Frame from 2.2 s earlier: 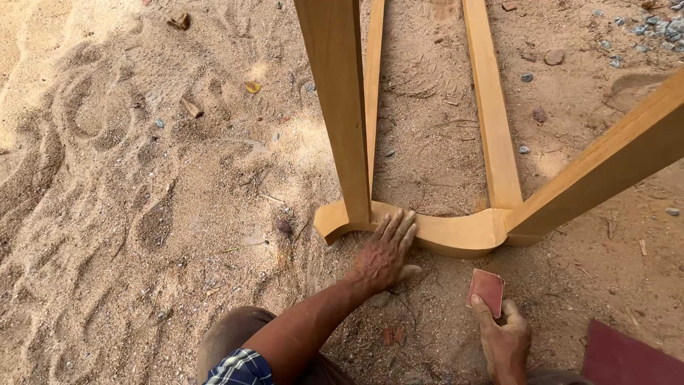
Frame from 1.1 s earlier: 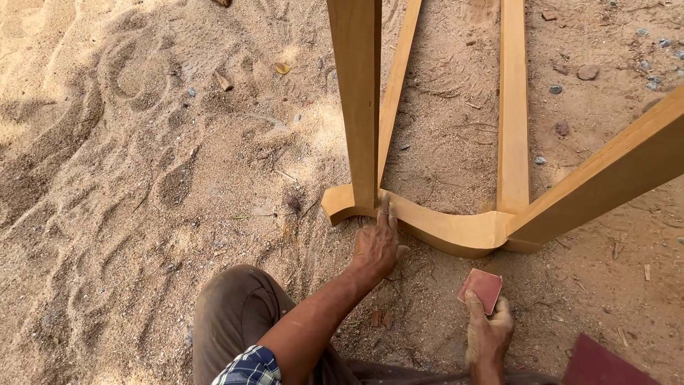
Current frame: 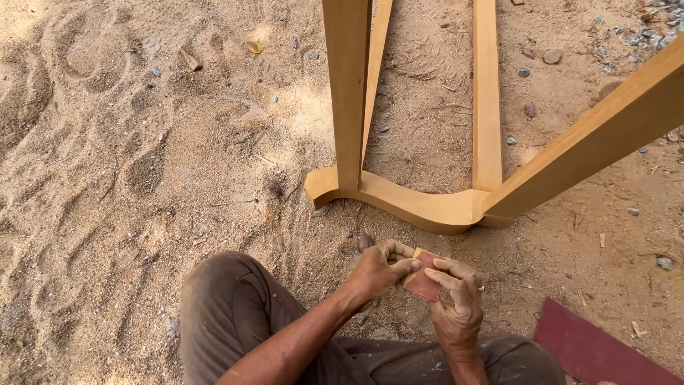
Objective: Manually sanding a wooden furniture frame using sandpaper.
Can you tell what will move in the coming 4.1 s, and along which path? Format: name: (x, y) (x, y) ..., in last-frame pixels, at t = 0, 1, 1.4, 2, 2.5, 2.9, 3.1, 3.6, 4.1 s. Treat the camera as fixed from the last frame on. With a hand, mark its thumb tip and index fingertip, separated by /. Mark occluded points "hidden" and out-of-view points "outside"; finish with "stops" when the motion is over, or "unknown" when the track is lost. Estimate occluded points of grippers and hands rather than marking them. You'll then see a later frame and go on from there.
small folded piece of reddish sandpaper: (425, 275) (383, 188) (404, 156) (413, 159) (400, 183) (371, 206) (369, 208) (372, 207) (392, 211)
left hand: (417, 262)/(413, 260) (327, 176)/(317, 172) (329, 180)/(318, 177) (334, 190)/(323, 183) (357, 188)/(353, 190) (366, 191)/(364, 194) (366, 187)/(362, 198) (364, 187)/(362, 202) (374, 212)/(383, 209)
right hand: (419, 286)/(429, 272) (386, 175)/(388, 173) (388, 167)/(391, 167) (418, 157)/(429, 158) (410, 187)/(415, 190) (382, 214)/(384, 215) (378, 227)/(380, 217) (352, 238)/(383, 202) (401, 216)/(388, 199)

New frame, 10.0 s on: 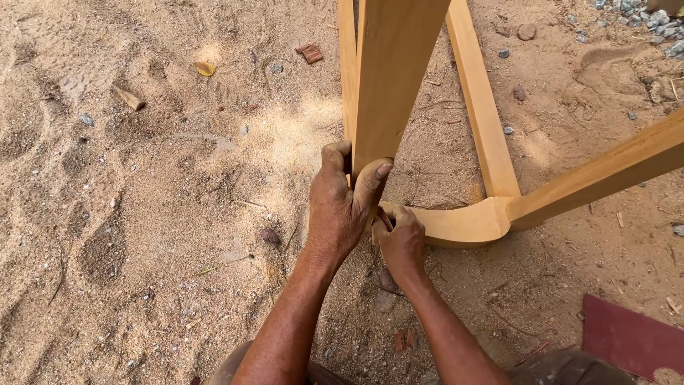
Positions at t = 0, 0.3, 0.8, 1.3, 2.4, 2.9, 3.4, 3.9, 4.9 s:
small folded piece of reddish sandpaper: (383, 218) (385, 213) (385, 208) (388, 199) (389, 203) (387, 217) (389, 203) (386, 222) (391, 204)
right hand: (377, 217)/(384, 219) (378, 214)/(385, 214) (379, 207)/(384, 209) (381, 202)/(386, 205) (382, 208)/(390, 212) (383, 215)/(388, 216) (385, 205)/(389, 212) (381, 217)/(386, 222) (385, 208)/(393, 214)

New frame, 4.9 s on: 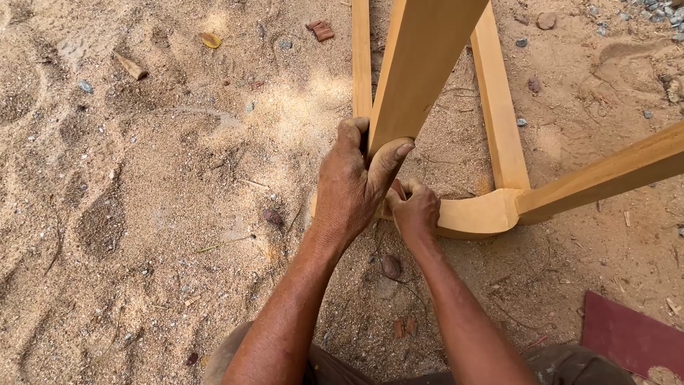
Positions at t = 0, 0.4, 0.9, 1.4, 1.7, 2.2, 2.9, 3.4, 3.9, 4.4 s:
small folded piece of reddish sandpaper: (397, 190) (394, 197) (394, 191) (399, 188) (399, 184) (394, 201) (395, 196) (397, 194) (398, 189) (391, 208)

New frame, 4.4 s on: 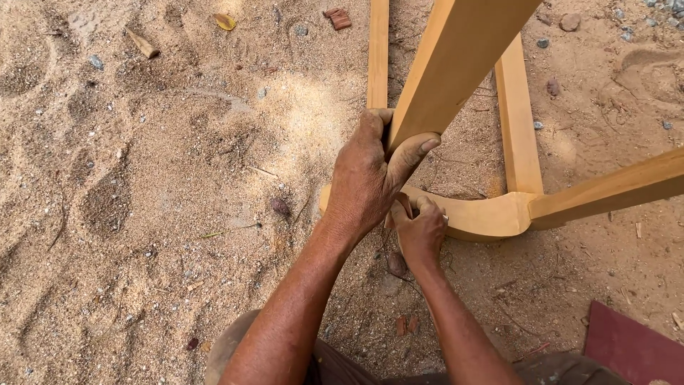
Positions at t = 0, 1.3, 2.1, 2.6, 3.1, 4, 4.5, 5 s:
small folded piece of reddish sandpaper: (402, 205) (412, 187) (409, 179) (405, 190) stops
right hand: (393, 200)/(404, 209) (397, 199)/(416, 197) (395, 184)/(409, 189) (396, 193)/(408, 197) (398, 186)/(408, 191) (396, 195)/(407, 199) (399, 186)/(408, 189) (393, 188)/(406, 193)

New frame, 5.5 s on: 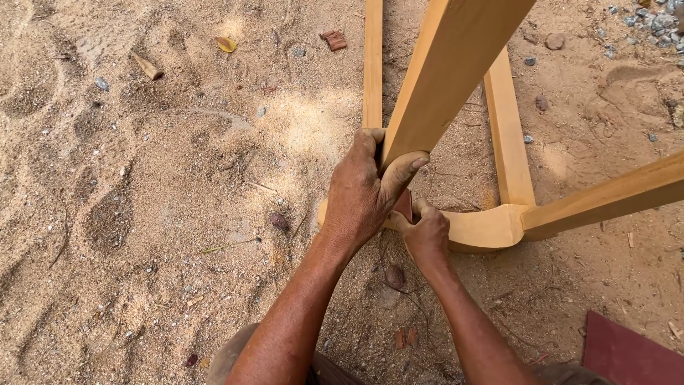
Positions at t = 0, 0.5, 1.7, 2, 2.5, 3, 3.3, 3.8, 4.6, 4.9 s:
small folded piece of reddish sandpaper: (403, 205) (406, 196) (407, 194) (407, 188) (402, 200) (402, 202) (401, 204) (406, 188) (528, 295) (527, 291)
left hand: (420, 162)/(393, 147) (419, 162)/(393, 148) (421, 163)/(389, 148) (420, 164)/(391, 146) (418, 162)/(389, 147) (417, 162)/(388, 149) (419, 162)/(388, 145) (417, 161)/(388, 148) (455, 262)/(433, 247) (456, 271)/(424, 213)
right hand: (394, 214)/(408, 215) (394, 197)/(407, 201) (396, 202)/(409, 203) (395, 191)/(407, 196) (392, 209)/(405, 211) (392, 206)/(404, 209) (390, 212)/(404, 214) (392, 192)/(404, 195) (518, 303)/(525, 302) (517, 296)/(520, 296)

